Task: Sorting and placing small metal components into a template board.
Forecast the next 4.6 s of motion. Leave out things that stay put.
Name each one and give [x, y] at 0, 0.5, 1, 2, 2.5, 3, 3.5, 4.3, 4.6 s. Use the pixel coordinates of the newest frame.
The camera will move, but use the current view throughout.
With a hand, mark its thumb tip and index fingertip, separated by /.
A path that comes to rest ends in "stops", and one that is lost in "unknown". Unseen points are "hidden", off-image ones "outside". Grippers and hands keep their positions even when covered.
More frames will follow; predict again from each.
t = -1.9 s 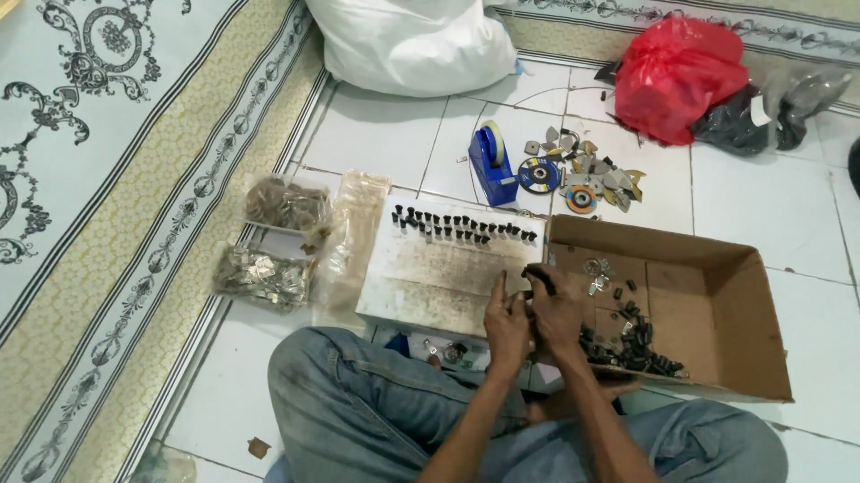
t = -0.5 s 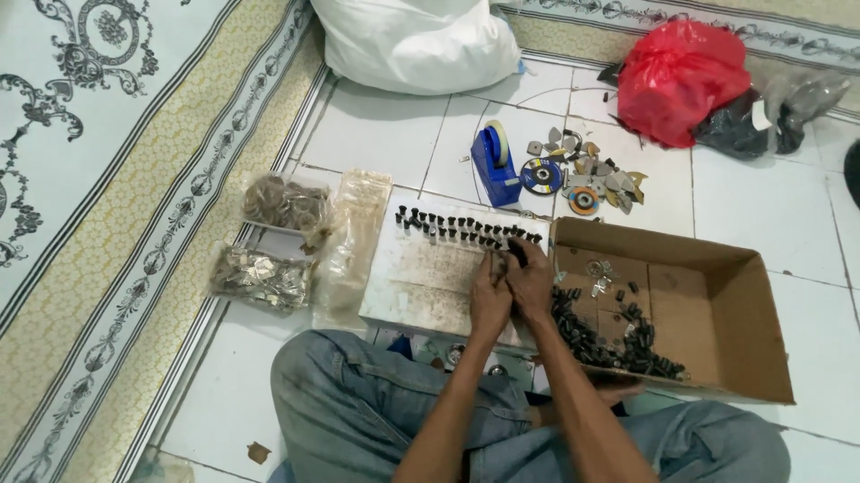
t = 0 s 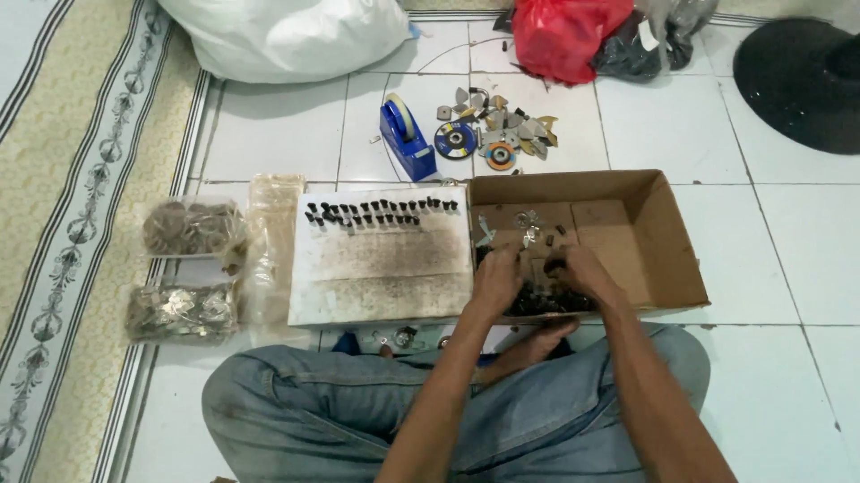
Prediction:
small black-capped metal component: hidden hidden hidden [500, 242] [515, 255] [515, 251] [518, 258] [443, 235] [431, 227]
left hand: [519, 265]/[522, 242] [507, 275]/[510, 253] [504, 283]/[505, 264] [505, 240]/[508, 241] [509, 253]/[505, 248] [508, 256]/[506, 250] [514, 264]/[514, 259] [443, 264]/[430, 235] [438, 258]/[424, 228]
right hand: [552, 264]/[552, 261] [544, 261]/[542, 260] [541, 257]/[540, 249] [541, 246]/[540, 247] [541, 247]/[542, 236] [526, 253]/[525, 247] [525, 264]/[523, 257] [452, 233]/[450, 222] [440, 224]/[435, 212]

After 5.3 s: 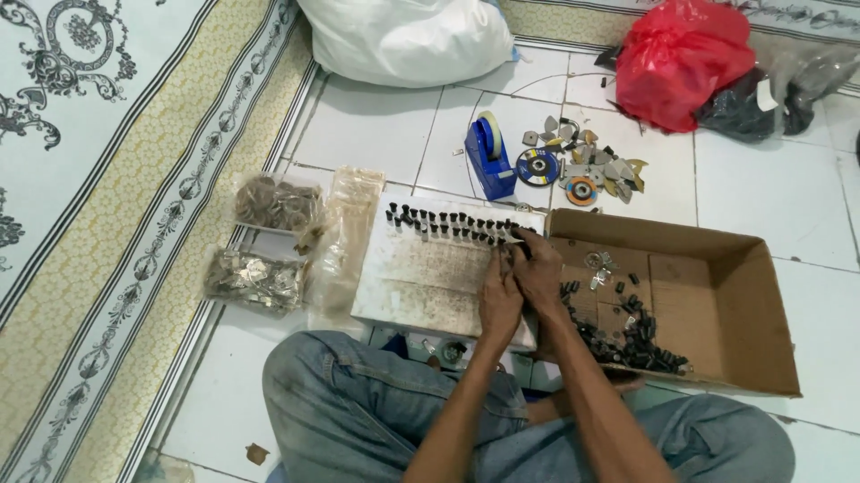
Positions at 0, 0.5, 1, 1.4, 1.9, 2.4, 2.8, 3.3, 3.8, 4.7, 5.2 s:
left hand: [509, 277]/[498, 250] [577, 304]/[585, 283] [565, 321]/[572, 300] [570, 325]/[578, 301] [581, 317]/[583, 328] [576, 316]/[579, 313] [580, 321]/[586, 304] [581, 319]/[589, 296] [591, 304]/[598, 290] [595, 295]/[597, 281] [595, 296]/[597, 286]
right hand: [516, 243]/[517, 227] [590, 312]/[593, 303] [568, 294]/[567, 296] [570, 303]/[575, 298] [597, 315]/[596, 299] [599, 315]/[599, 308] [586, 313]/[584, 300] [593, 300]/[596, 288] [600, 288]/[602, 278] stops

